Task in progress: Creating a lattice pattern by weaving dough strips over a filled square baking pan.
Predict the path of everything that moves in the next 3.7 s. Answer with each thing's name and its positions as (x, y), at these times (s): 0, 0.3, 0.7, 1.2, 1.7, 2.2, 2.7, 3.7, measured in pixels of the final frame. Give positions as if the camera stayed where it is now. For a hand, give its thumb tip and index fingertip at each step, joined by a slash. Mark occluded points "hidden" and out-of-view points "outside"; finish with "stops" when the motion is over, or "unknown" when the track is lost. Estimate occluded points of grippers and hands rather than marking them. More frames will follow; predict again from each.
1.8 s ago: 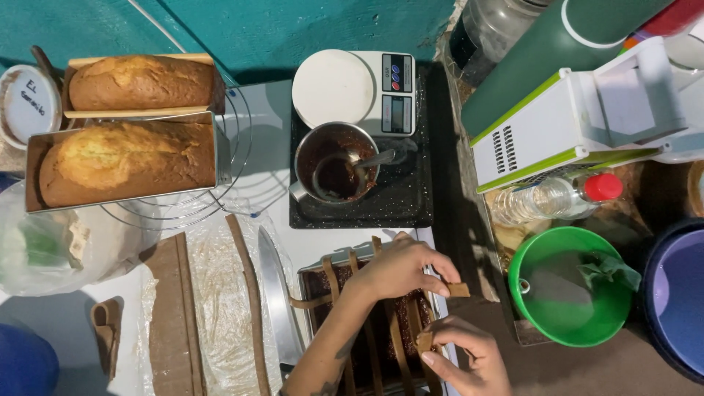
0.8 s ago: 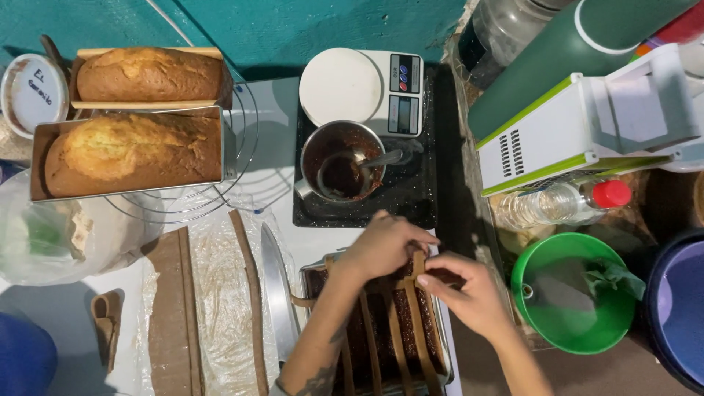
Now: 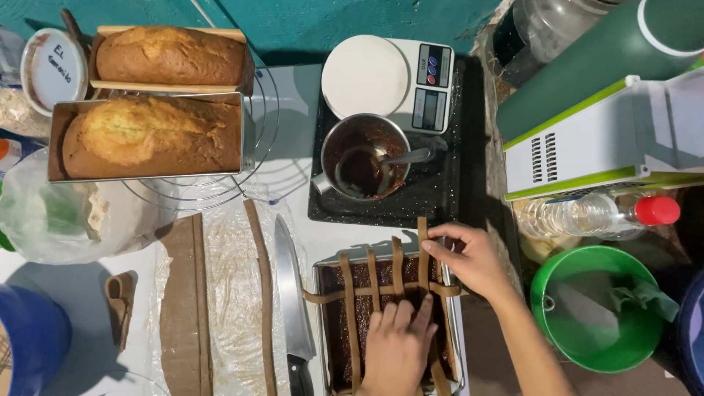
wide brown dough strip: (426, 297) (426, 300) (427, 310) (423, 323) stops
left hand: (435, 330)/(426, 297) (438, 338)/(423, 298) (437, 344)/(419, 304) (413, 390)/(403, 362) (300, 308)/(306, 312) (288, 325)/(302, 322) (210, 365)/(222, 353) (134, 275)/(127, 239)
right hand: (424, 246)/(428, 236) (422, 255)/(424, 236) (420, 269)/(425, 238) (446, 276)/(454, 247) (455, 282)/(454, 269) (457, 276)/(453, 264) (455, 279)/(447, 277) (179, 228)/(175, 210)

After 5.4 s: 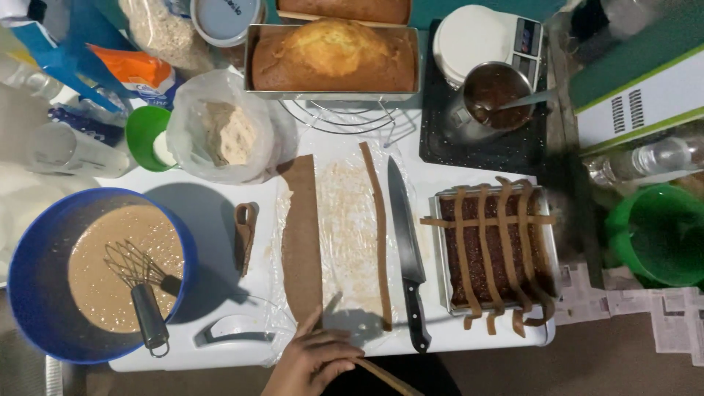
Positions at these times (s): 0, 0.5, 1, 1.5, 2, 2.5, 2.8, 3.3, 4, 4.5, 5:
long brown dough strip: (380, 372) (506, 343) (553, 301) (527, 254) (525, 247) (521, 248) (520, 246) (513, 247) stops
left hand: (353, 364)/(354, 354) (410, 362)/(422, 324) (451, 317)/(450, 289) (454, 261)/(449, 251) (452, 264)/(449, 249) (451, 269)/(458, 256) (435, 264)/(430, 247) (429, 259)/(423, 251) (433, 257)/(425, 261) (432, 258)/(420, 261) (433, 254)/(420, 258)

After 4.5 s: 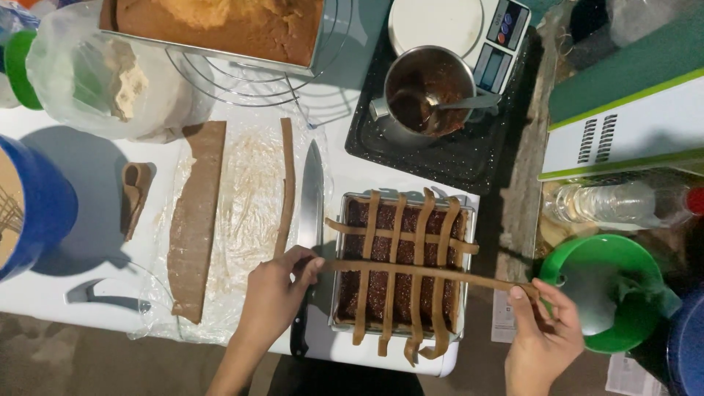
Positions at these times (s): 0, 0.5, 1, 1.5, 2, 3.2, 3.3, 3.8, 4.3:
long brown dough strip: (420, 271) (420, 270) (420, 266) (417, 265) (394, 262) stops
left hand: (320, 261)/(314, 261) (322, 257)/(314, 257) (324, 254)/(315, 253) (326, 265)/(320, 267) (308, 262)/(304, 263) (324, 251)/(314, 239) (328, 253)/(319, 242) (333, 259)/(321, 248) (402, 297)/(402, 281)
right hand: (517, 292)/(537, 284) (517, 292)/(537, 284) (510, 288)/(529, 280) (509, 290)/(528, 280) (487, 281)/(500, 271) (484, 273)/(485, 265) (483, 275)/(489, 265) (457, 284)/(470, 273) (463, 283)/(482, 268)

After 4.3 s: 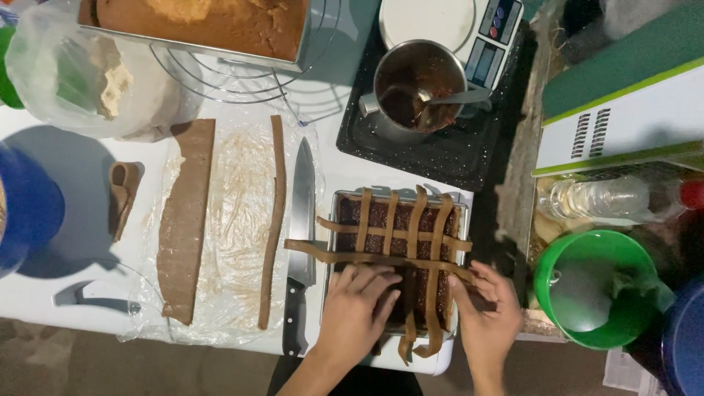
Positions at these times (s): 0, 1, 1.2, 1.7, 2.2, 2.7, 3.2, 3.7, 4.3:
long brown dough strip: (383, 260) (386, 260) (384, 261) (389, 259) (407, 255) (396, 256) (373, 257) (366, 260) (374, 259)
wide brown dough strip: (433, 275) (433, 275) (433, 275) (433, 275) (433, 275) (439, 286) (449, 286) (471, 274) (471, 273)
left hand: (394, 296)/(394, 279) (301, 267)/(311, 246) (303, 272)/(319, 250) (319, 268)/(332, 246) (446, 272)/(454, 257) (487, 278)/(482, 264) (446, 278)/(452, 267) (446, 300)/(453, 291) (449, 289)/(465, 282)
right hand: (455, 281)/(475, 265) (460, 281)/(473, 263) (464, 280)/(471, 268) (471, 281)/(481, 268) (470, 337)/(473, 324) (440, 354)/(445, 338) (465, 341)/(447, 331) (490, 290)/(473, 279) (491, 290)/(471, 279)

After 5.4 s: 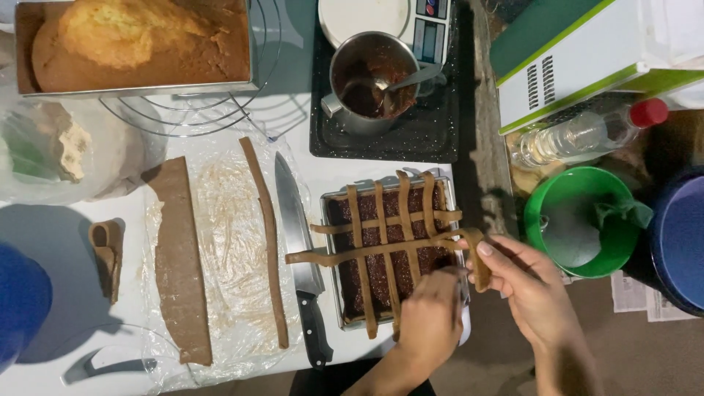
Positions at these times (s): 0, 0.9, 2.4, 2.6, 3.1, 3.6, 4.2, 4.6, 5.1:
wide brown dough strip: (468, 236) (452, 244) (454, 255) (450, 254) (441, 262) (444, 261) (437, 257) (428, 258) (428, 258)
left hand: (450, 292)/(453, 273) (445, 247)/(455, 230) (455, 271)/(462, 255) (457, 277)/(463, 262) (458, 302)/(461, 293) (461, 305)/(462, 295) (454, 314)/(460, 301) (381, 320)/(382, 313) (285, 277)/(288, 254)
right hand: (489, 248)/(467, 242) (478, 248)/(492, 231) (460, 298)/(462, 280) (452, 312)/(458, 300) (467, 355)/(471, 338) (471, 356)/(472, 337) (458, 344)/(459, 331) (453, 331)/(467, 316) (448, 336)/(460, 314)

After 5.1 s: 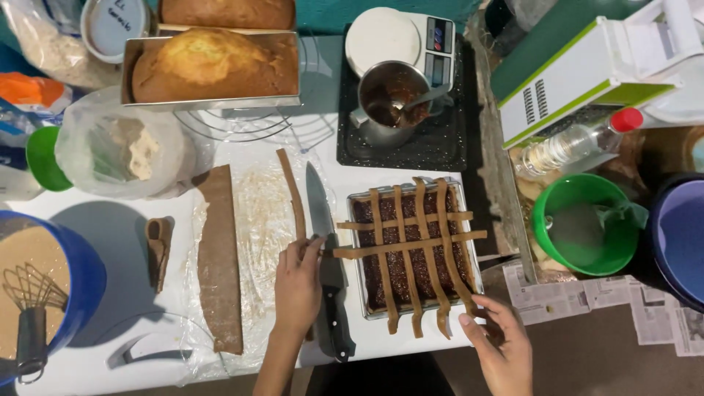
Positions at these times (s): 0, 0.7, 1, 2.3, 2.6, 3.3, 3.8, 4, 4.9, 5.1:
long brown dough strip: (407, 245) (410, 243) (414, 243) (457, 236) (463, 234) (457, 250) (413, 259) (411, 255) (411, 243) (408, 246)
brown dough strip: (429, 255) (429, 255) (429, 255) (415, 255) (416, 247) (415, 196) hidden hidden (427, 173) (429, 173)
left hand: (319, 259)/(322, 239) (316, 271)/(304, 241) (291, 287)/(279, 264) (442, 321)/(433, 318) (435, 290)/(436, 294) (437, 196)/(434, 203) (428, 191)/(427, 188) (429, 191)/(430, 186) (435, 186)/(432, 184) (434, 187)/(430, 185)
right hand: (465, 316)/(475, 298) (334, 253)/(325, 239) (353, 255)/(350, 252) (496, 253)/(486, 242) (504, 258)/(490, 243) (501, 267)/(481, 253) (450, 273)/(433, 259) (445, 268)/(428, 254) (441, 257)/(428, 241) (436, 258)/(424, 245)

